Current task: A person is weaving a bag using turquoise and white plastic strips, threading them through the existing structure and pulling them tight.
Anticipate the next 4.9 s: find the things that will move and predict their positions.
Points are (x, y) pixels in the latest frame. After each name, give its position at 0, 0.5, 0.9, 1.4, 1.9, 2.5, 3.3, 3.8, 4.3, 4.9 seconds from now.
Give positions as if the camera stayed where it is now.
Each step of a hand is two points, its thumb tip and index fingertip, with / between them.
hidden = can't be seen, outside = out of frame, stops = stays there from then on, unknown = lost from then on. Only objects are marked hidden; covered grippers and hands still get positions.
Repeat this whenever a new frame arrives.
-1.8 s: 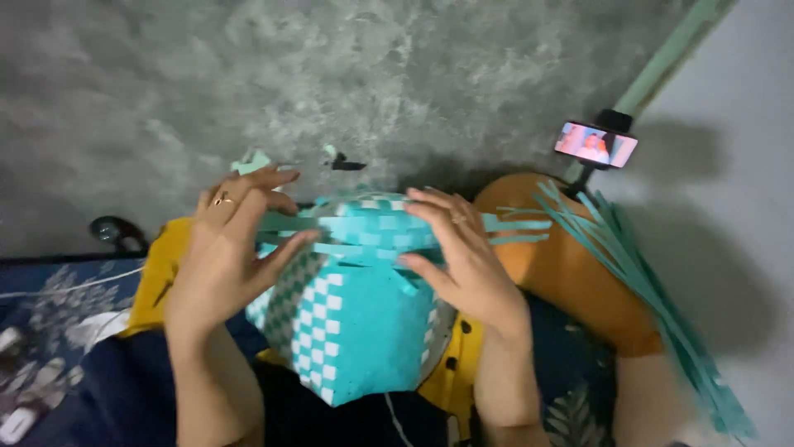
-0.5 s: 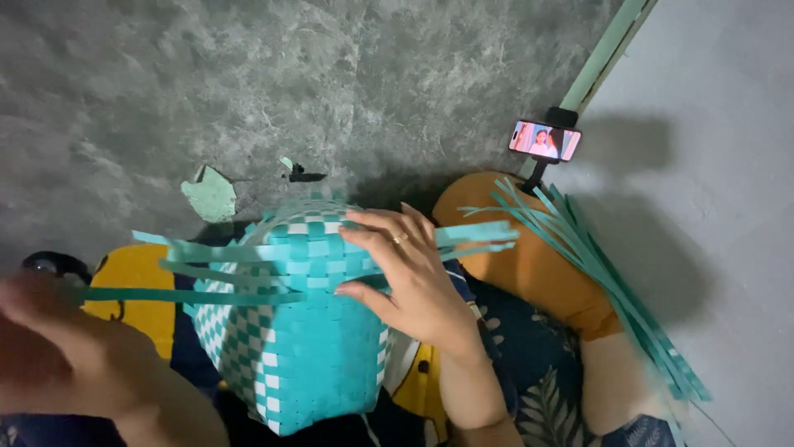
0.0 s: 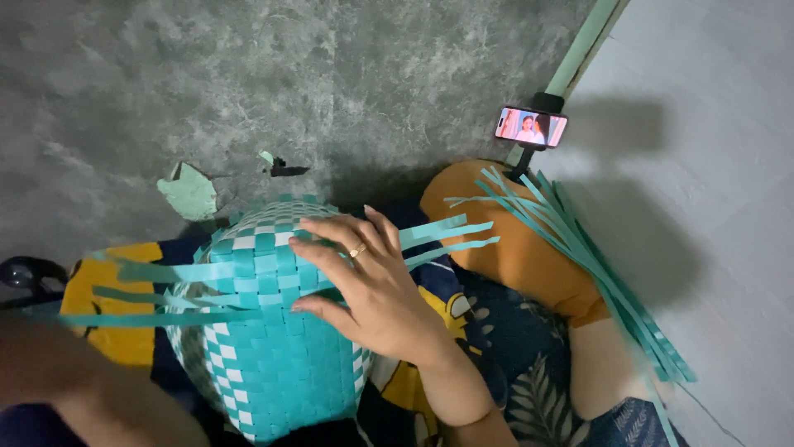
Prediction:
turquoise and white woven bag: (273, 325) (302, 307) (294, 311) (263, 304) (254, 273) (273, 280) (269, 286) (268, 285) (267, 289) (257, 297)
turquoise plastic strip: hidden hidden hidden hidden hidden hidden (504, 204) (500, 207) (508, 208) (394, 269)
right hand: (292, 305)/(293, 248) (292, 302)/(294, 250) (310, 300)/(306, 237) (344, 251)/(364, 225) (310, 381)/(301, 227) (298, 310)/(294, 224) (517, 198)/(505, 204) (509, 208)/(501, 213) (514, 216)/(507, 202) (362, 272)/(367, 269)

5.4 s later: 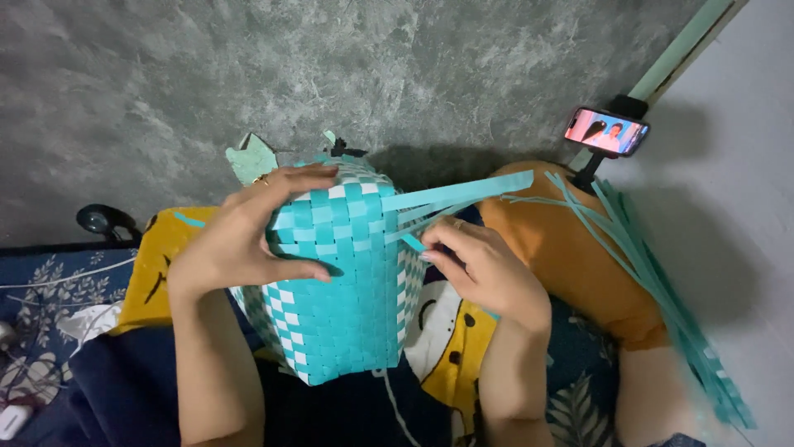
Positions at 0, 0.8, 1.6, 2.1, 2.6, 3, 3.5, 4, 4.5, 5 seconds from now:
turquoise and white woven bag: (333, 271) (339, 267) (341, 268) (341, 268) (353, 270) (346, 268) (340, 269) (323, 270) (330, 267) (330, 270)
turquoise plastic strip: (428, 251) (431, 249) (438, 244) (438, 253) (419, 256) (419, 254) (411, 244) (428, 239) (416, 257) (404, 254)
left hand: (328, 285)/(336, 185) (333, 280)/(344, 182) (336, 274)/(348, 182) (329, 264)/(341, 174) (329, 267)/(349, 169) (319, 268)/(329, 158) (322, 260)/(322, 154) (314, 262)/(312, 160) (319, 265)/(318, 162) (328, 265)/(330, 166)
right hand: (426, 253)/(429, 253) (436, 247)/(422, 242) (409, 252)/(422, 228) (417, 237)/(419, 227) (426, 242)/(413, 231) (424, 245)/(409, 229) (415, 231)/(411, 227) (418, 258)/(419, 250) (411, 261)/(433, 280) (403, 255)/(426, 274)

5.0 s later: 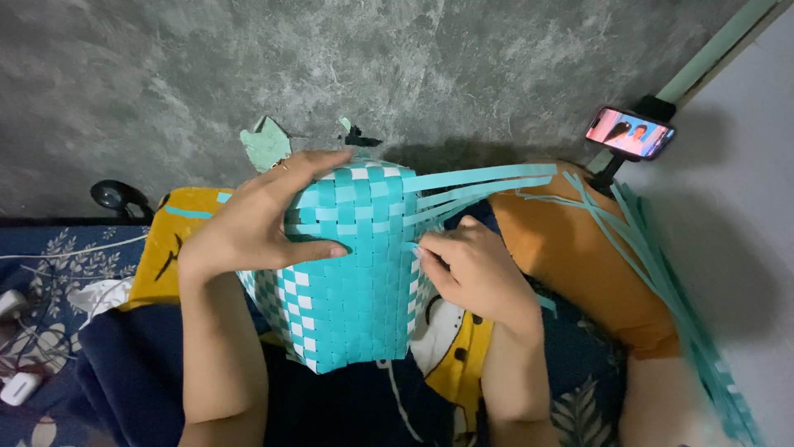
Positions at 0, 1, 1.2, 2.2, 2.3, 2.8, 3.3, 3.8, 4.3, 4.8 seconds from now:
turquoise and white woven bag: (345, 263) (347, 265) (346, 264) (354, 262) (356, 263) (344, 272) (334, 272) (332, 278) (336, 276) (349, 269)
turquoise plastic strip: (419, 251) (439, 254) (428, 249) (451, 236) (466, 229) (417, 276) (406, 276) (404, 270) (395, 259) (404, 259)
left hand: (343, 258)/(351, 155) (354, 257)/(362, 155) (348, 257)/(354, 154) (363, 251)/(367, 152) (362, 256)/(366, 154) (341, 281)/(370, 181) (309, 276)/(341, 172) (314, 276)/(347, 172) (322, 272)/(349, 163) (336, 264)/(362, 164)
right hand: (419, 251)/(442, 273) (411, 254)/(430, 265) (429, 254)/(440, 262) (356, 295)/(364, 305) (367, 306)/(370, 306) (422, 284)/(437, 295) (408, 288)/(427, 303) (402, 276)/(431, 292) (389, 259)/(417, 281) (396, 263)/(408, 260)

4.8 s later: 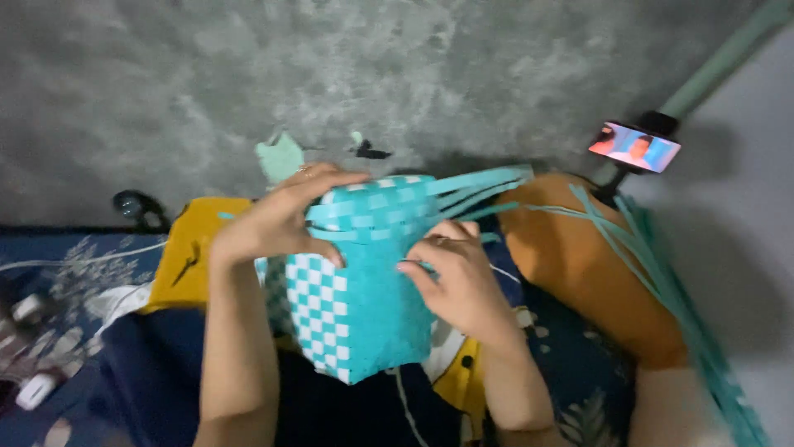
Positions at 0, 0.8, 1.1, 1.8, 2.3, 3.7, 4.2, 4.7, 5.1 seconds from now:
turquoise and white woven bag: (357, 273) (369, 263) (367, 269) (363, 285) (360, 290) (372, 277) (382, 274) (372, 269) (373, 265)
turquoise plastic strip: (409, 264) (431, 256) (399, 265) (418, 307) (407, 300) (402, 271) (363, 311) (335, 285) (335, 285)
left hand: (346, 269)/(370, 175) (346, 272)/(372, 177) (347, 271)/(373, 177) (340, 297)/(386, 204) (348, 291)/(385, 210) (359, 278)/(390, 190) (369, 278)/(403, 187) (349, 283)/(381, 180) (311, 267)/(323, 178)
right hand: (401, 268)/(413, 266) (340, 359)/(340, 357) (342, 325)/(336, 301) (427, 335)/(428, 332) (415, 310)/(438, 322) (360, 275)/(379, 295) (292, 393)/(302, 401) (379, 325)/(377, 274) (469, 235)/(441, 173)

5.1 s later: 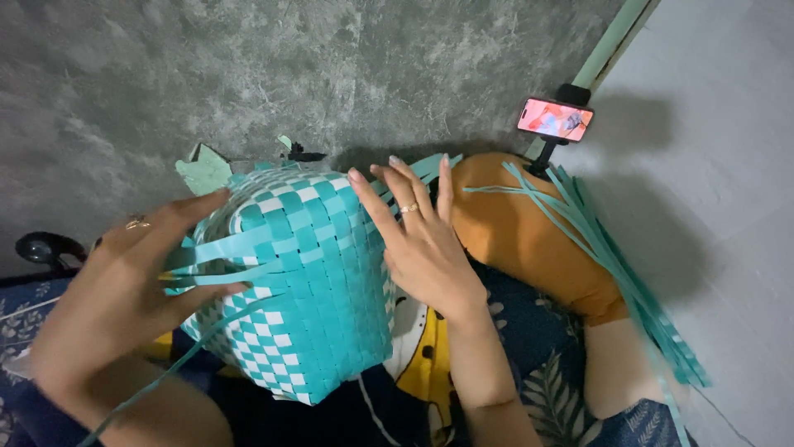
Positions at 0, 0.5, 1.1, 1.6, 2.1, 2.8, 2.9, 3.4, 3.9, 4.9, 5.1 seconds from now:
turquoise and white woven bag: (298, 283) (300, 278) (310, 279) (314, 286) (302, 270) (318, 279) (320, 281) (309, 292) (321, 299) stops
turquoise plastic strip: (242, 313) hidden hidden hidden (261, 245) (271, 266) (268, 266) hidden hidden hidden hidden
left hand: (230, 297)/(223, 198) (312, 336)/(332, 250) (293, 295)/(300, 211) (274, 324)/(281, 207) (164, 235)/(208, 164) (228, 194)/(247, 193) (234, 191)/(249, 193) (227, 288)/(292, 205) (299, 341)/(278, 217) (313, 342)/(331, 243) (311, 344)/(334, 245)
right hand: (400, 234)/(353, 176) (393, 242)/(356, 181) (396, 243)/(355, 197) (397, 258)/(360, 204) (398, 218)/(378, 161) (417, 209)/(402, 212) (417, 210)/(403, 213) (397, 267)/(382, 186) (379, 317)/(383, 202) (358, 339)/(350, 229) (360, 344)/(350, 233)

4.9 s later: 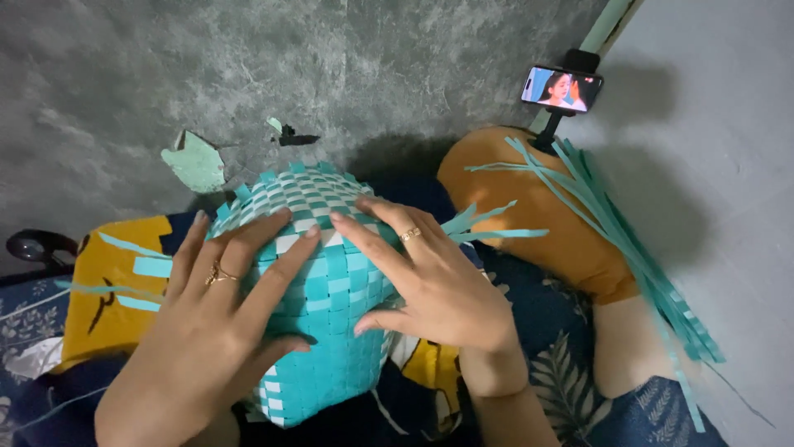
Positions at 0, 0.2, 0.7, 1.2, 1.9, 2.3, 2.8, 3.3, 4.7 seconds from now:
turquoise and white woven bag: (310, 292) (309, 291) (310, 291) (307, 296) (306, 292) (306, 286) (304, 289) (309, 299) (288, 295)
left hand: (306, 340)/(317, 236) (303, 343)/(320, 238) (305, 346)/(323, 242) (299, 349)/(321, 250) (301, 354)/(326, 250) (300, 350)/(327, 252) (301, 353)/(326, 256) (294, 352)/(315, 246) (257, 289)/(234, 174)
right hand: (354, 334)/(338, 219) (357, 340)/(338, 223) (358, 342)/(340, 227) (373, 335)/(339, 234) (376, 340)/(340, 240) (376, 338)/(345, 239) (377, 341)/(343, 242) (381, 321)/(357, 232) (479, 181)/(465, 190)

